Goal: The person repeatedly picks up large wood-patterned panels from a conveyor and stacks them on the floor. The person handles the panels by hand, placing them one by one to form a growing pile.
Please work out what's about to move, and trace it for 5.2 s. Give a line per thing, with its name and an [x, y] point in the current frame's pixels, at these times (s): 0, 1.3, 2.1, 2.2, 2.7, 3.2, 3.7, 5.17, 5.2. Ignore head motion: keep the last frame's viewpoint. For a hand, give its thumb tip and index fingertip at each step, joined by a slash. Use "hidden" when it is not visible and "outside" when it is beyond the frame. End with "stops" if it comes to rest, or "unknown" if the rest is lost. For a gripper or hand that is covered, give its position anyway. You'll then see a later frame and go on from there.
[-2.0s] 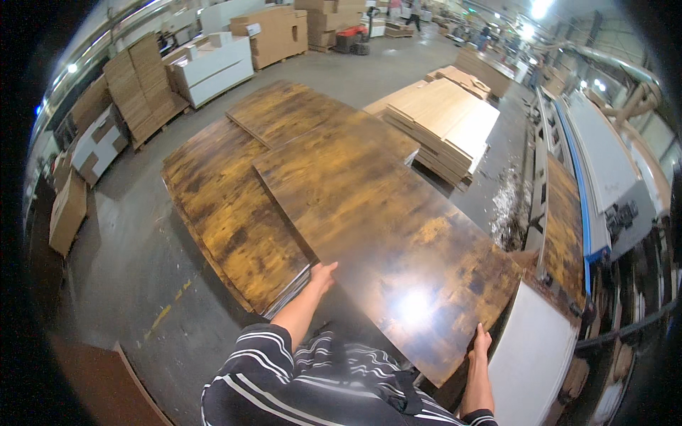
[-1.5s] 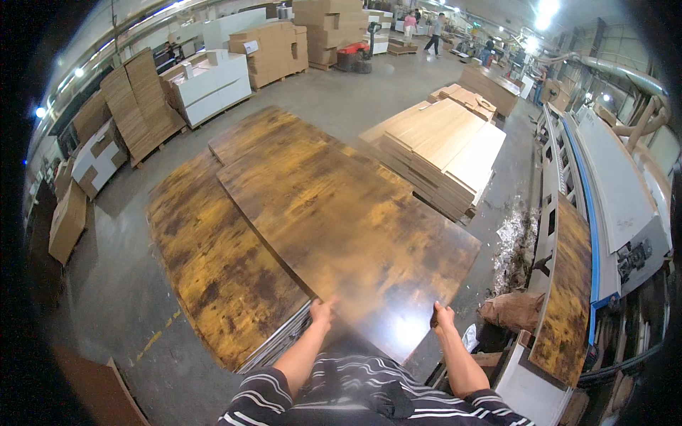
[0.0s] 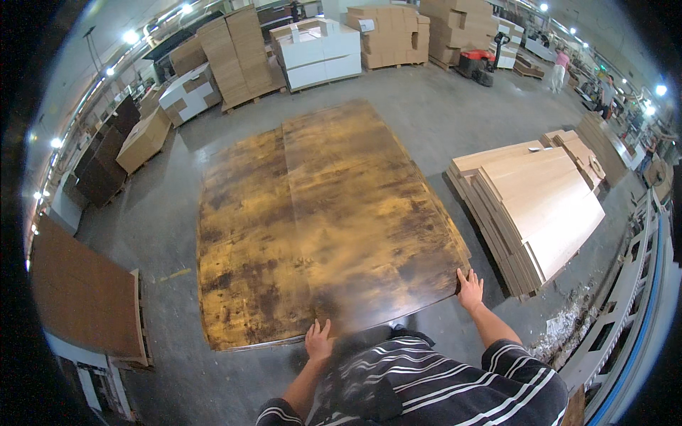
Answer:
rustic brown wood-patterned panel: [357, 208] [361, 199] [366, 197] [365, 197] [365, 194] [366, 196] [365, 194] [377, 201] [377, 201]
left hand: [334, 339]/[328, 321] [330, 329]/[326, 305] [328, 327]/[320, 298] [329, 327]/[320, 298] [325, 325]/[321, 300] [326, 325]/[320, 298] [326, 325]/[321, 300] [315, 360]/[318, 356] [311, 364]/[315, 361]
right hand: [464, 290]/[460, 269] [458, 281]/[458, 254] [455, 275]/[456, 248] [455, 275]/[456, 248] [457, 273]/[455, 248] [456, 271]/[456, 247] [454, 274]/[457, 249] outside outside

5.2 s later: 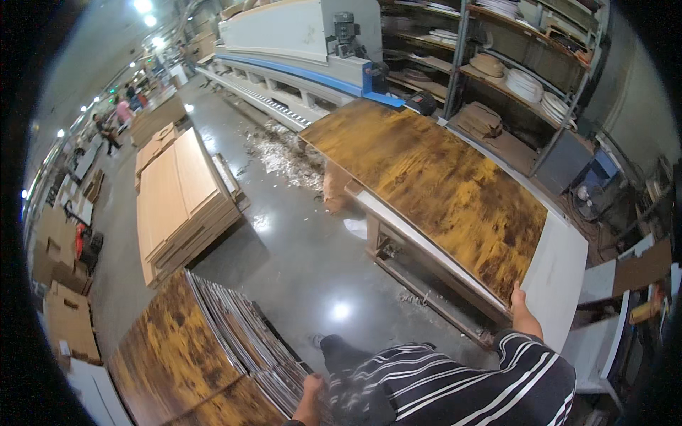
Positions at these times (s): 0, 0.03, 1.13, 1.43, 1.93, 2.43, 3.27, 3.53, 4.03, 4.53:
rustic brown wood-patterned panel: [442, 183] [443, 184] [458, 258] [484, 298] [500, 343] [497, 336] [514, 370] [486, 378] [430, 340] [316, 342]
left hand: [319, 377]/[317, 376] [324, 379]/[323, 376] [401, 422]/[399, 417] [435, 388]/[425, 384] [430, 366]/[420, 368] [418, 365]/[413, 375] [435, 366]/[446, 356] [422, 380]/[436, 363] [357, 407]/[360, 385] outside/[305, 415]
right hand: [515, 282]/[524, 291] [513, 279]/[521, 289] [488, 354]/[484, 351] [524, 383]/[521, 380] [540, 417]/[536, 422] [572, 383]/[560, 388] unknown

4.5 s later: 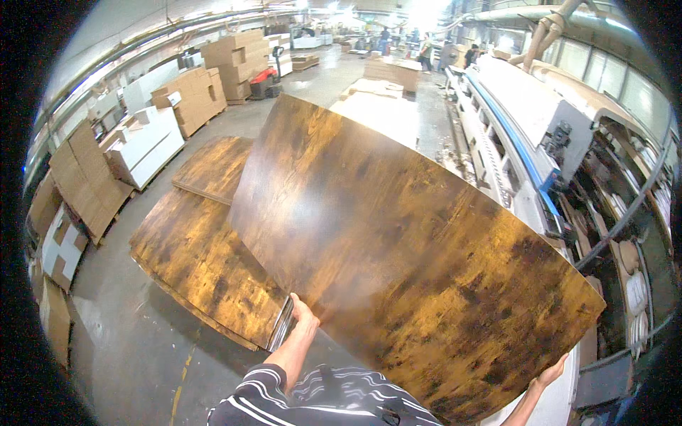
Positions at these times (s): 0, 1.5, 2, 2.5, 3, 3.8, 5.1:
rustic brown wood-patterned panel: [400, 250] [287, 193] [268, 189] [267, 190] [261, 188] [260, 192] [247, 202]
left hand: [292, 291]/[303, 295] [308, 247]/[298, 251] [346, 258]/[322, 251] [332, 262]/[319, 252] [331, 256]/[319, 247] [318, 248]/[306, 240] [295, 270]/[294, 274]
right hand: [567, 354]/[561, 347] [402, 187]/[399, 198] [370, 191]/[373, 184] [377, 182]/[366, 171] [369, 175]/[355, 169] [353, 172]/[339, 164] [411, 215]/[414, 215]

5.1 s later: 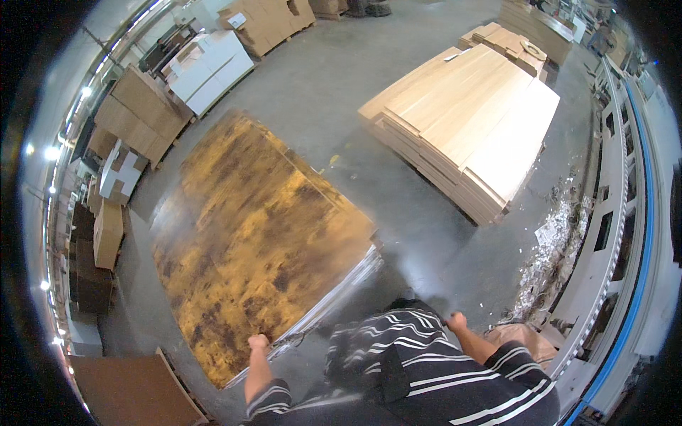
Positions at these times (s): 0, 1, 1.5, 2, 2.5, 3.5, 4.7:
left hand: [266, 338]/[265, 338] [315, 199]/[303, 189] [319, 205]/[304, 197] [309, 151]/[295, 144] [255, 111]/[243, 109] [236, 133]/[232, 142] [255, 126]/[264, 124]
right hand: [443, 320]/[450, 317] [480, 226]/[483, 229] [456, 185]/[459, 188] [364, 89]/[365, 92] [323, 81]/[324, 83] [246, 106]/[247, 108] [195, 194]/[196, 200]

